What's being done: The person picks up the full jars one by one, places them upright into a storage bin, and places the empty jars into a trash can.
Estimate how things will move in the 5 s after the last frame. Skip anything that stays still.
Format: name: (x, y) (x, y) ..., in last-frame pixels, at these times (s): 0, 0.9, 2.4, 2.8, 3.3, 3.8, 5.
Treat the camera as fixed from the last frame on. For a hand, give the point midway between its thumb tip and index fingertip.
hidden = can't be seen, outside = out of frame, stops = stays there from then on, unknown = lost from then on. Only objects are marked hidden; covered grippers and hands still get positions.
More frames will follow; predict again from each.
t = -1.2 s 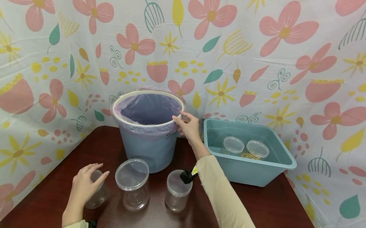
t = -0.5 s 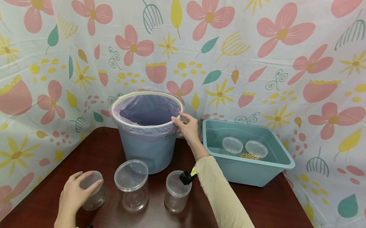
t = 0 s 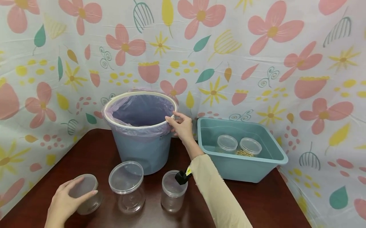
short clear plastic jar: (86, 194) (87, 185) (76, 151) (74, 139) (79, 120) (97, 106) (126, 109)
left hand: (95, 184) (96, 177) (83, 142) (82, 129) (86, 111) (106, 97) (135, 105)

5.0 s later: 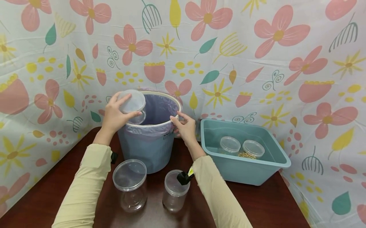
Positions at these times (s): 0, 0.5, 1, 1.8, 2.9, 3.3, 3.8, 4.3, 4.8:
left hand: (141, 104) (141, 107) (140, 108) (134, 121) (135, 152) (141, 161) (144, 171) (143, 175) (143, 177)

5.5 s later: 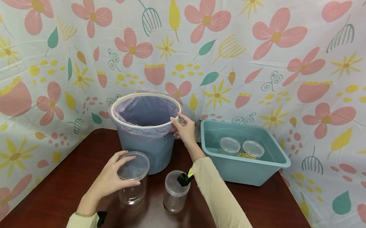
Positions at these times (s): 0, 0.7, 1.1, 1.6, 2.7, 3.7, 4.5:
large clear plastic jar: (133, 178) (132, 168) (132, 160) (129, 147) (123, 114) (132, 99) (137, 115)
left hand: (144, 171) (142, 161) (142, 154) (139, 142) (127, 100) (136, 92) (144, 111)

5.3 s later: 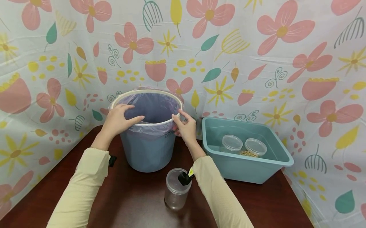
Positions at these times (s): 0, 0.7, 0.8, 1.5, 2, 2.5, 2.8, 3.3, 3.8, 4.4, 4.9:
slim clear plastic jar: (177, 189) (177, 189) (177, 189) (177, 189) (177, 189) (177, 189) (177, 189) (177, 189) (177, 190) (176, 188) (170, 184)
left hand: (144, 112) (147, 120) (148, 123) (152, 142) (162, 158) (173, 168) (178, 173) (183, 179) (186, 183) (185, 182) (180, 177)

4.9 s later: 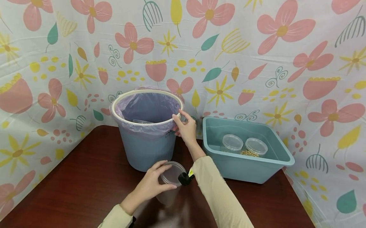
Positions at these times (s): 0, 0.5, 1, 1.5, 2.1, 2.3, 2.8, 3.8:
slim clear plastic jar: (170, 183) (162, 175) (155, 165) (148, 150) (141, 128) (139, 122) (136, 104) (139, 112)
left hand: (181, 176) (173, 168) (164, 158) (156, 142) (145, 117) (140, 109) (133, 94) (145, 108)

